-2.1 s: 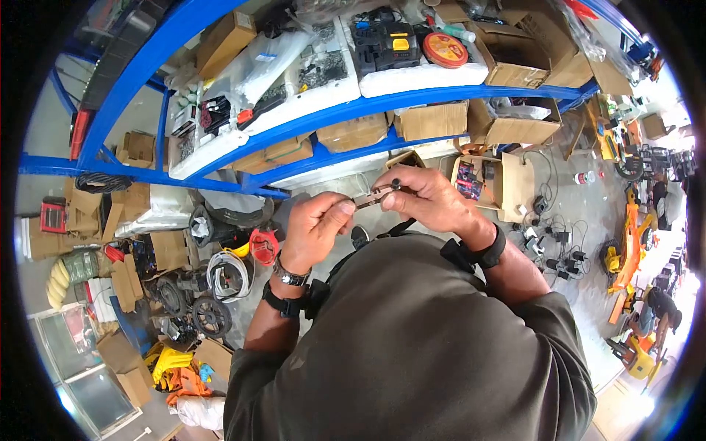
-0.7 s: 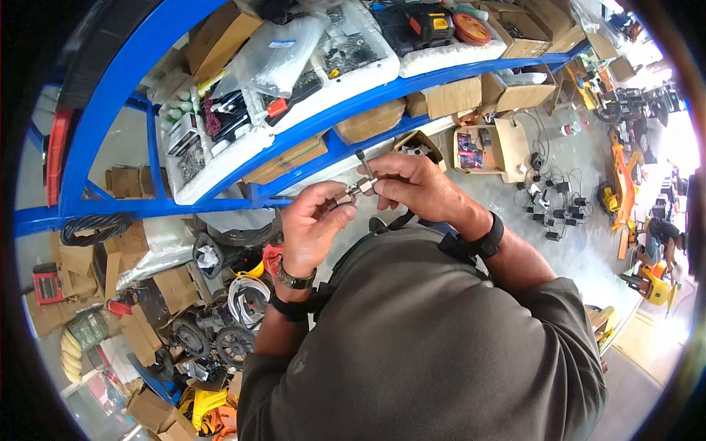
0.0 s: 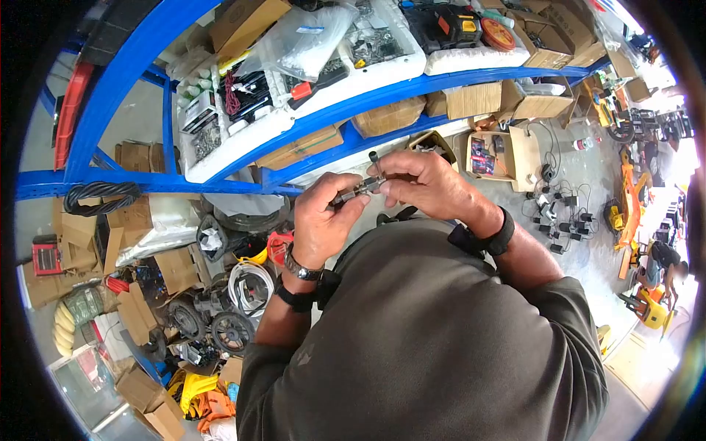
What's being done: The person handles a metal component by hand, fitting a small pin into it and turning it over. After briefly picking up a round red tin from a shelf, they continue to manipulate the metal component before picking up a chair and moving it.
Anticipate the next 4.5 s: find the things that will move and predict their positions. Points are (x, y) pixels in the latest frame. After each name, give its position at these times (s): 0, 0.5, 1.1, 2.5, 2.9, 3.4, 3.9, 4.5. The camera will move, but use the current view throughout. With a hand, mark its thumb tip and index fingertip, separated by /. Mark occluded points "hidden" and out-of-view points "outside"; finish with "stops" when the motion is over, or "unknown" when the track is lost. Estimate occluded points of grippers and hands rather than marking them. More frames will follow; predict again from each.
metal T-handle tool: (363, 187) (362, 179) (356, 177) (507, 117) (535, 116) (489, 108) (446, 100) (441, 93)
round red tin: (498, 34) (498, 34) (498, 34) (498, 34) (498, 34) (494, 32) (555, 20) hidden
left hand: (363, 199)/(358, 181) (361, 186)/(355, 172) (352, 185)/(350, 176) (495, 124)/(492, 117) (532, 114)/(528, 111) (488, 112)/(483, 111) (439, 97)/(437, 95) (436, 92)/(436, 95)
right hand: (386, 189)/(373, 175) (387, 183)/(378, 171) (382, 180)/(371, 163) (521, 139)/(513, 96) (556, 120)/(543, 90) (493, 52)/(504, 21) (568, 35)/(553, 10) unknown

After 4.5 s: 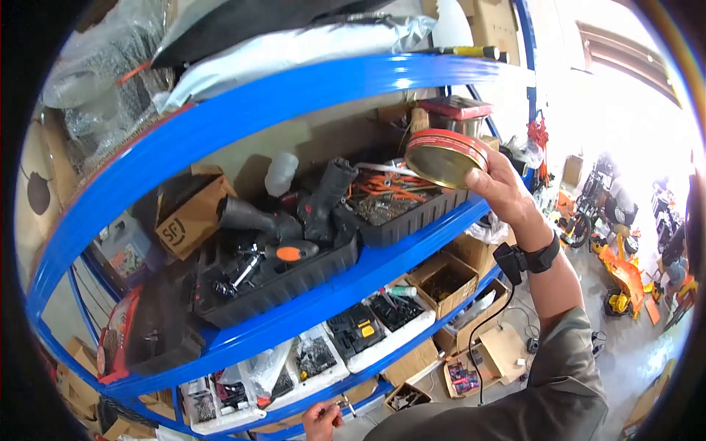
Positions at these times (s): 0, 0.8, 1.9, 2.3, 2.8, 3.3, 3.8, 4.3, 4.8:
metal T-handle tool: (342, 404) (312, 426) outside outside (324, 427) (418, 377) (403, 383) (386, 388) (390, 392)
round red tin: (446, 158) (168, 81) (84, 167) (79, 174) (85, 163) stops
left hand: (337, 406)/(339, 406) (307, 428)/(307, 425) outside outside (318, 431)/(319, 428) (415, 381)/(413, 374) (395, 381)/(397, 384) (388, 393)/(384, 386) (387, 396)/(387, 396)
right hand: (468, 173)/(448, 146) (137, 125)/(128, 63) (56, 188)/(49, 174) (72, 214)/(54, 197) (308, 414)/(296, 399) (424, 380)/(417, 379) (413, 389)/(405, 379) (396, 385)/(397, 390) (403, 391)/(396, 392)

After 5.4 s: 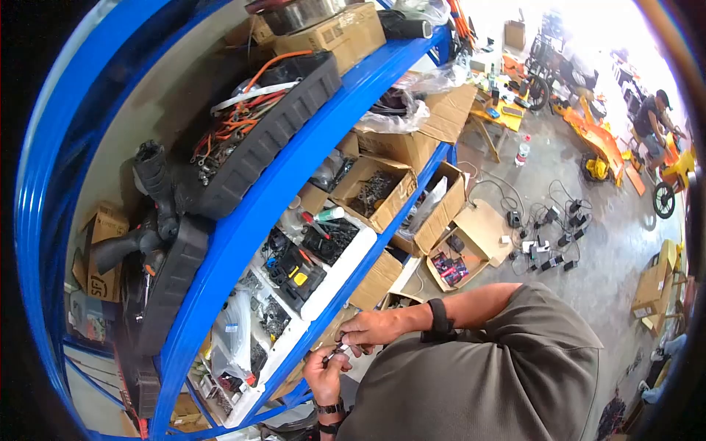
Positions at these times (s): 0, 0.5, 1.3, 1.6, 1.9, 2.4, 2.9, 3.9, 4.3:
metal T-handle tool: (338, 349) (338, 348) (344, 352) (345, 352) (337, 341) (342, 327) (341, 329) (332, 345) (324, 345)
left hand: (339, 354)/(337, 349) (337, 352)/(338, 349) (340, 356)/(341, 351) (337, 357)/(342, 353) (338, 348)/(333, 338) (328, 346)/(321, 340) (330, 351)/(324, 345) (339, 353)/(325, 347) (329, 351)/(320, 347)
right hand: (344, 339)/(342, 343) (348, 339)/(347, 344) (353, 345)/(356, 347) (352, 341)/(357, 346) (351, 331)/(343, 332) (345, 316)/(341, 318) (344, 320)/(339, 322) (343, 341)/(344, 341) (347, 341)/(343, 339)

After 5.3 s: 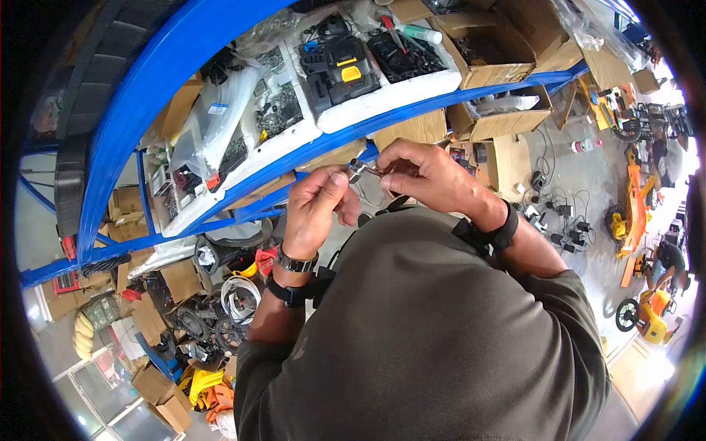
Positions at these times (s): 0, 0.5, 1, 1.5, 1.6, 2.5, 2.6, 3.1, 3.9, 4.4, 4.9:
metal T-handle tool: (355, 172) (381, 192) (363, 177) (355, 171) (356, 172) (376, 198) (367, 189) (359, 188) (348, 183) (361, 191) (362, 196)
left hand: (339, 174)/(353, 177) (364, 188)/(370, 197) (343, 176)/(354, 183) (336, 171)/(348, 181) (337, 174)/(349, 181) (359, 197)/(365, 198) (353, 193)/(359, 194) (350, 194)/(355, 193) (341, 193)/(345, 189) (349, 199)/(352, 195) (353, 202)/(352, 195)
right hand: (388, 185)/(383, 170) (392, 165)/(371, 150) (388, 167)/(370, 141) (393, 165)/(371, 149) (395, 161)/(374, 144) (415, 145)/(385, 129) (417, 145)/(386, 135) (398, 163)/(382, 153) (392, 179)/(375, 168) (409, 148)/(387, 135) (402, 148)/(376, 141)

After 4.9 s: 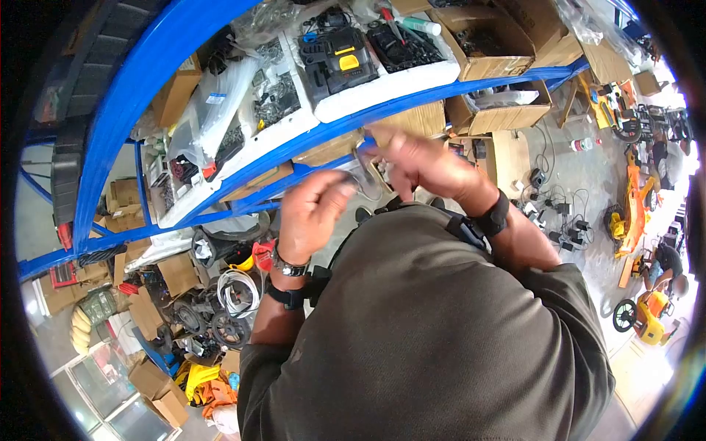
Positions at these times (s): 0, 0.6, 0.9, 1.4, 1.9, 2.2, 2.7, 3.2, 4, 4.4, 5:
metal T-handle tool: (357, 182) (334, 162) (362, 186) (338, 166) (341, 168) (345, 167) (337, 170) (358, 185) (352, 161) (373, 184) (351, 172)
left hand: (349, 188)/(348, 181) (325, 173)/(325, 164) (357, 194)/(352, 186) (334, 177)/(330, 167) (332, 180)/(331, 172) (339, 187)/(331, 175) (333, 181)/(328, 170) (350, 193)/(347, 182) (334, 165)/(344, 173) (354, 182)/(359, 188) (340, 172)/(345, 178)
right hand: (398, 132)/(372, 128) (398, 137)/(384, 140) (458, 74)/(401, 68) (394, 148)/(382, 153) (411, 127)/(382, 130) (395, 143)/(371, 146) (405, 141)/(384, 145) (477, 67)/(424, 61) (383, 185)/(364, 152) (377, 167)/(369, 155) (384, 186)/(360, 142)

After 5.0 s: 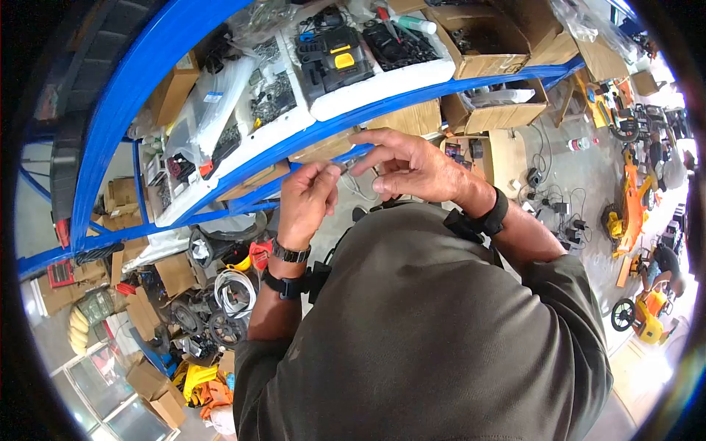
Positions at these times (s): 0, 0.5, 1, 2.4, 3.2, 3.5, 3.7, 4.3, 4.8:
left hand: (334, 168)/(340, 174) (329, 166)/(335, 167) (332, 170)/(337, 171) (337, 173)/(341, 173) (337, 172)/(342, 171) (336, 169)/(340, 170) (334, 169)/(338, 170) (336, 166)/(338, 188) (355, 186)/(353, 180)
right hand: (378, 181)/(354, 137) (375, 182)/(354, 139) (378, 173)/(355, 142) (380, 163)/(357, 146) (373, 149)/(356, 124) (372, 148)/(354, 128) (373, 158)/(349, 141) (372, 170)/(344, 143) (367, 175)/(359, 162)

